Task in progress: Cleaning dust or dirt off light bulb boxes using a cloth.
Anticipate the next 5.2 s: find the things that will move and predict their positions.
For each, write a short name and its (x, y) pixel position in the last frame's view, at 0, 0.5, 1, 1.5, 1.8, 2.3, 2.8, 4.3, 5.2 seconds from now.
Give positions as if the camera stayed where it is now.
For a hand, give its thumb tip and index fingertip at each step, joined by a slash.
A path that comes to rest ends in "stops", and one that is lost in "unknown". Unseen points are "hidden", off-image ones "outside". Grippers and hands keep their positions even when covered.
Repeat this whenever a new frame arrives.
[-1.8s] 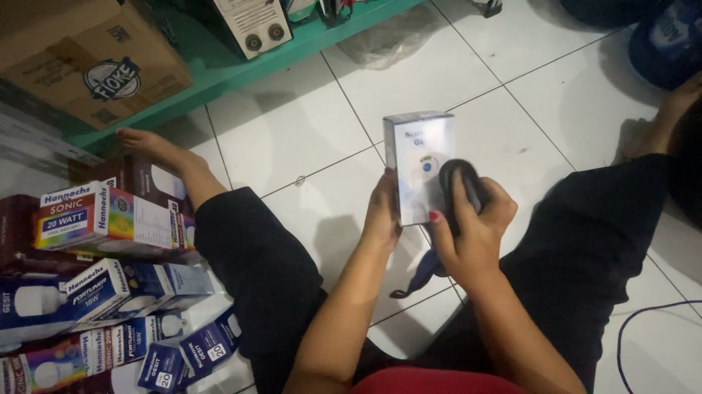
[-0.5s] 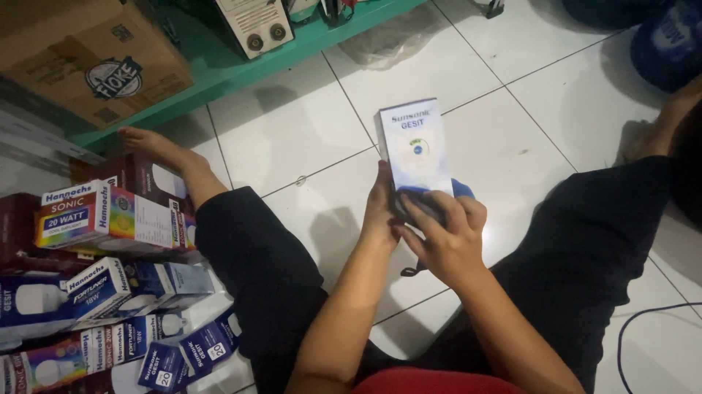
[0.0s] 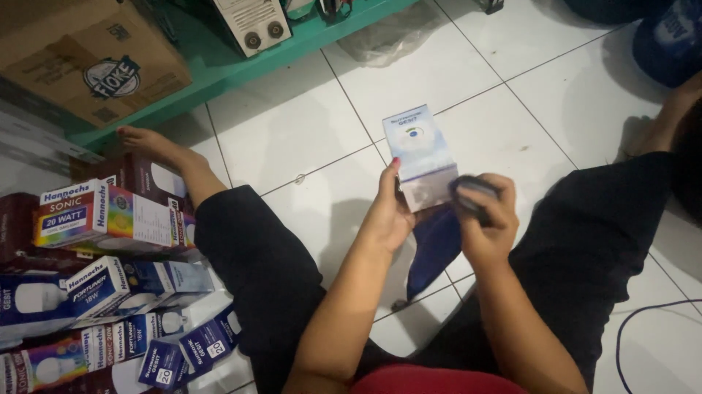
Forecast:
blue and white Sunsonic Gesit light bulb box: (420, 159) (425, 165) (418, 162) (423, 165) (433, 170) (432, 166) (424, 164) (414, 162) (429, 166)
blue and dark gray cloth: (450, 224) (463, 186) (443, 199) (456, 208) (464, 188) (445, 190) (451, 197) (448, 227) (459, 213)
left hand: (397, 154)/(419, 167) (400, 153)/(427, 168) (385, 150)/(415, 166) (395, 148)/(420, 165) (413, 158)/(427, 171) (421, 150)/(435, 161) (399, 150)/(433, 161) (416, 200)/(385, 150) (410, 197)/(399, 155)
right hand: (461, 201)/(459, 187) (436, 202)/(450, 171) (432, 214)/(430, 196) (455, 213)/(458, 181) (440, 213)/(461, 170) (412, 222)/(426, 193) (416, 225)/(407, 212) (467, 188)/(469, 172) (459, 200)/(470, 162)

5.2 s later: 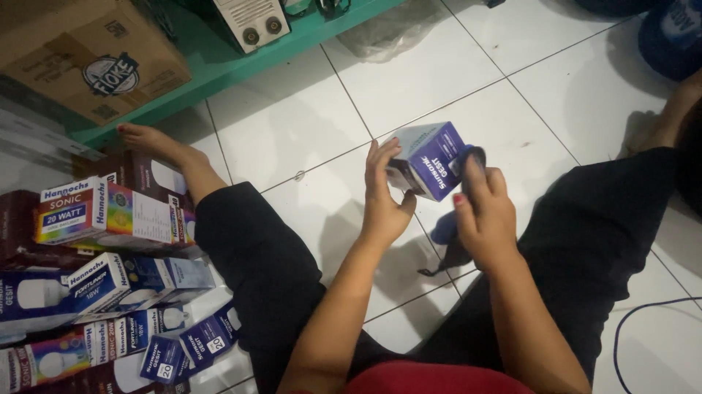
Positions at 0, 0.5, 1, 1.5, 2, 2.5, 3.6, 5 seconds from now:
blue and white Sunsonic Gesit light bulb box: (428, 161) (429, 158) (425, 165) (437, 170) (433, 167) (431, 156) (455, 182) (415, 150)
blue and dark gray cloth: (458, 208) (443, 191) (464, 191) (484, 184) (467, 189) (465, 208) (463, 182) (463, 213)
left hand: (409, 193)/(398, 150) (410, 190)/(397, 147) (411, 192)/(403, 155) (413, 196)/(429, 168) (410, 192)/(428, 167) (422, 195)/(396, 145) (442, 211)/(419, 160) (410, 167)/(379, 131)
right hand: (458, 195)/(469, 156) (427, 206)/(427, 176) (461, 196)/(478, 156) (437, 210)/(481, 150) (437, 197)/(455, 166) (482, 197)/(482, 184) (436, 210)/(450, 163) (472, 187)/(474, 178)

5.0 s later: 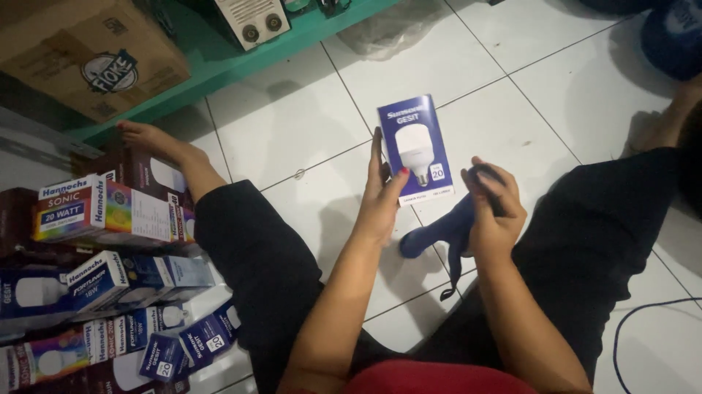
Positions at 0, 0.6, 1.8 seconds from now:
blue and white Sunsonic Gesit light bulb box: (415, 150) (451, 189) (418, 167)
blue and dark gray cloth: (463, 213) (483, 181) (421, 217)
left hand: (410, 167)/(378, 131) (449, 211)/(436, 152) (398, 167)/(393, 152)
right hand: (472, 187)/(474, 178) (472, 200)/(484, 146) (417, 220)/(408, 219)

